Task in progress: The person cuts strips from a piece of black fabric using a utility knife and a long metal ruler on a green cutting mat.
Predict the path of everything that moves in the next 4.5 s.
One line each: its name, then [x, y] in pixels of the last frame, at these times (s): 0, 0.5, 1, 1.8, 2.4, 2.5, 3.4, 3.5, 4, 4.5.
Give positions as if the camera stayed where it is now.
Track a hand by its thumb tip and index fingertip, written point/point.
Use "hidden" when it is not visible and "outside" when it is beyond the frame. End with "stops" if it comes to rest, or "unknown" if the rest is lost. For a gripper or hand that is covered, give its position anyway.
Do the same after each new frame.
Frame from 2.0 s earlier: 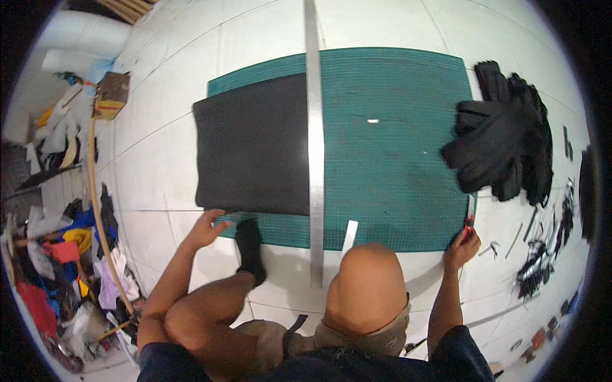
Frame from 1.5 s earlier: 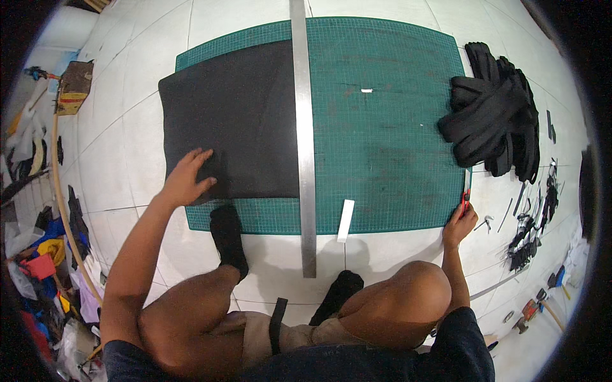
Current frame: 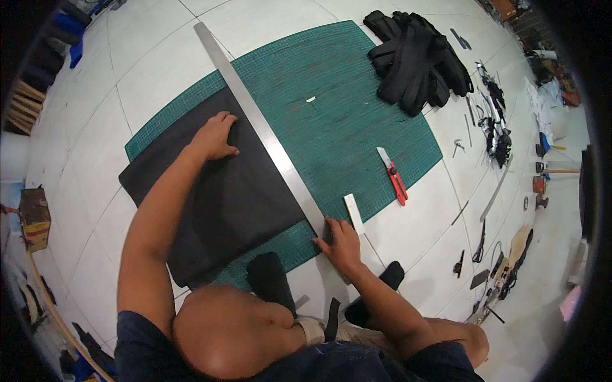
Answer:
long metal ruler: [271, 143] [262, 162] [255, 162] [255, 154] [286, 139] [282, 139] [292, 157] stops
folded black fabric sheet: [215, 189] [215, 189] [212, 184] [216, 184] [238, 172] [233, 173] [239, 169] stops
left hand: [233, 154]/[232, 119] [230, 152]/[219, 127] [176, 137]/[165, 118] [161, 144]/[154, 139] [186, 127]/[178, 123] [181, 128]/[174, 124] [166, 127]/[156, 105] [167, 117]/[156, 94] [279, 79]/[268, 50] [253, 134]/[237, 95]
right hand: [317, 241]/[330, 217] [297, 237]/[311, 219] [289, 189]/[298, 179] [292, 188]/[299, 184] [323, 175]/[330, 174] [319, 174]/[326, 173] [334, 164]/[339, 155] [331, 159]/[336, 149] [322, 158]/[329, 154] [338, 204]/[352, 188]

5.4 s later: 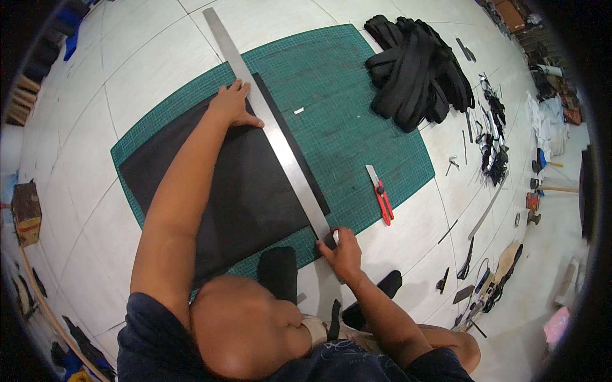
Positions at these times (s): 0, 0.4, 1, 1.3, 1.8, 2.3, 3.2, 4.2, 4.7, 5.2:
long metal ruler: [280, 146] [281, 143] [280, 144] [275, 142] [271, 133] [271, 134] [286, 164] [283, 164] [282, 160] [280, 151]
white rectangular spacer: [336, 237] [336, 235] [336, 240] [345, 196] [271, 95] [267, 98] [327, 210] [326, 211] [327, 212] [355, 205]
left hand: [258, 129]/[245, 83] [264, 123]/[246, 86] [261, 112]/[245, 91] [256, 107]/[244, 88] [252, 108]/[243, 89] [251, 110]/[242, 90] [253, 131]/[239, 84] [251, 135]/[237, 83] [256, 134]/[237, 85] [259, 138]/[242, 89]
right hand: [320, 244]/[334, 231] [321, 243]/[334, 229] [324, 246]/[334, 229] [345, 187]/[344, 186] [266, 87]/[273, 84] [259, 92]/[267, 91] [323, 213]/[327, 208] [319, 215]/[324, 206] [319, 216]/[325, 205] [349, 211]/[359, 200]

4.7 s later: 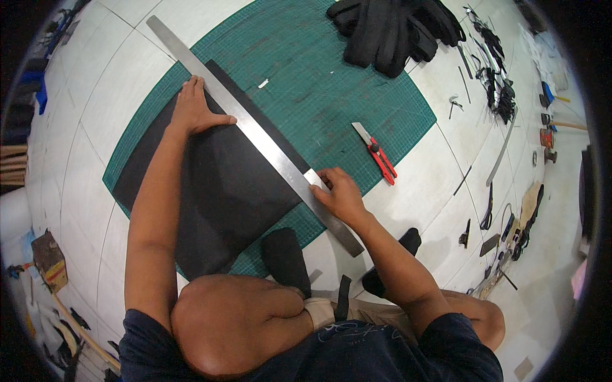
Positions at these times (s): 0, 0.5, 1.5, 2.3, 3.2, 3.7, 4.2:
red utility knife: [377, 153] [377, 153] [249, 87] [232, 97] [253, 86] [211, 71] [291, 152]
white rectangular spacer: [318, 183] [348, 170] hidden hidden hidden hidden [362, 163]
left hand: [229, 120]/[197, 77] [233, 123]/[203, 80] [251, 139]/[212, 90] [248, 139]/[212, 89] [251, 138]/[213, 88] [250, 143]/[216, 89] [250, 139]/[211, 87]
right hand: [313, 188]/[318, 176] [345, 176]/[354, 162] [259, 107]/[266, 97] [244, 112]/[251, 100] [267, 109]/[276, 101] [212, 89]/[226, 76] [303, 171]/[307, 160]

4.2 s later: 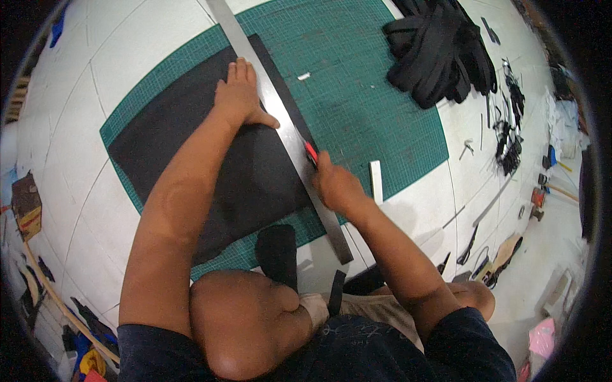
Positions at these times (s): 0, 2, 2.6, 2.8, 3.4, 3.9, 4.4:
red utility knife: [312, 153] [386, 166] [354, 196] [350, 196] [348, 198] [345, 198] [358, 169]
long metal ruler: [284, 126] [270, 117] [280, 136] [278, 138] [277, 138] [276, 138] [266, 119]
white rectangular spacer: [376, 181] [374, 176] [333, 211] [330, 210] [328, 211] [329, 211] [332, 194]
left hand: [271, 127]/[245, 63] [254, 110]/[233, 58] [253, 108]/[231, 53] [250, 107]/[228, 54] [250, 107]/[229, 53] [250, 106]/[229, 53] [242, 74]/[231, 58]
right hand: [318, 174]/[323, 164] [373, 182]/[385, 181] [335, 212]/[347, 205] [333, 210]/[346, 205] [332, 212]/[345, 208] [329, 212]/[344, 208] [338, 192]/[351, 182]

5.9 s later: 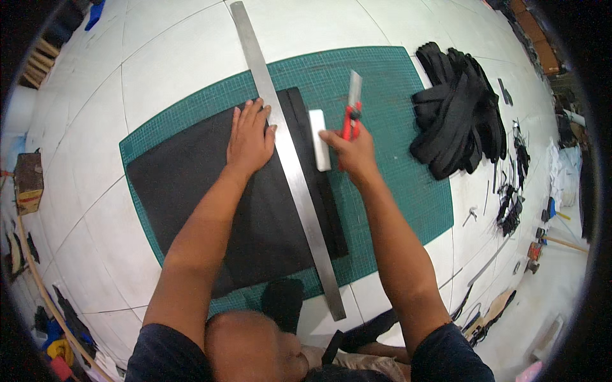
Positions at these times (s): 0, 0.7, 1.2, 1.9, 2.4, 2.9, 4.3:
red utility knife: [352, 115] [358, 261] [355, 262] [396, 220] [286, 103] [287, 124] [281, 97]
long metal ruler: [290, 159] [300, 198] [301, 200] [295, 182] stops
white rectangular spacer: [319, 139] [336, 266] [335, 266] [375, 253] hidden hidden hidden
left hand: [272, 127]/[268, 107] [279, 158]/[261, 96] [274, 163]/[261, 97] [275, 169]/[261, 99] [280, 172]/[265, 103] stops
right hand: [321, 135]/[336, 133] [339, 269]/[350, 264] [338, 269]/[349, 267] [378, 228]/[391, 229] [288, 126]/[298, 119] [292, 148]/[298, 136] [283, 117]/[293, 114]

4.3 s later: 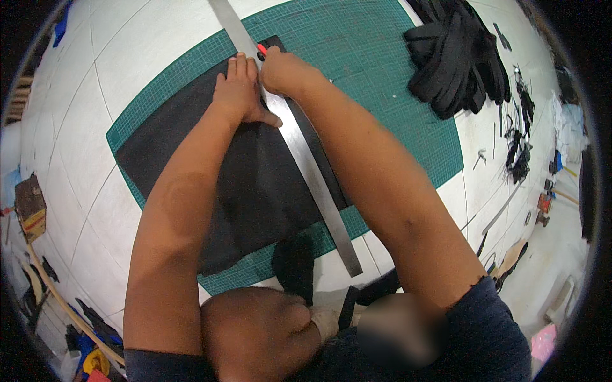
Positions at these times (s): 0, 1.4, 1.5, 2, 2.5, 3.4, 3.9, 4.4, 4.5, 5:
red utility knife: [262, 51] [372, 195] [370, 198] [365, 200] [357, 201] [365, 182] [369, 187] [348, 202] [353, 197] [340, 219]
bunch of black fabric strips: [311, 134] [313, 132] [313, 130] [310, 126] [315, 90] [320, 94] [322, 100] [316, 90] stops
left hand: [273, 125]/[249, 57] [276, 45]/[256, 32] [278, 48]/[254, 33] [285, 51]/[272, 39] [299, 12]/[286, 7] [306, 142]/[293, 125] [319, 72]/[331, 61] [292, 106]/[281, 92] [302, 111]/[292, 98] [245, 62]/[235, 46]
right hand: [267, 70]/[278, 66] [366, 211]/[373, 205] [365, 213]/[370, 207] [361, 216]/[366, 212] [352, 217]/[360, 213] [345, 196]/[360, 189] [353, 198]/[366, 191] [334, 217]/[349, 210] [338, 211]/[352, 204] [328, 236]/[346, 221]

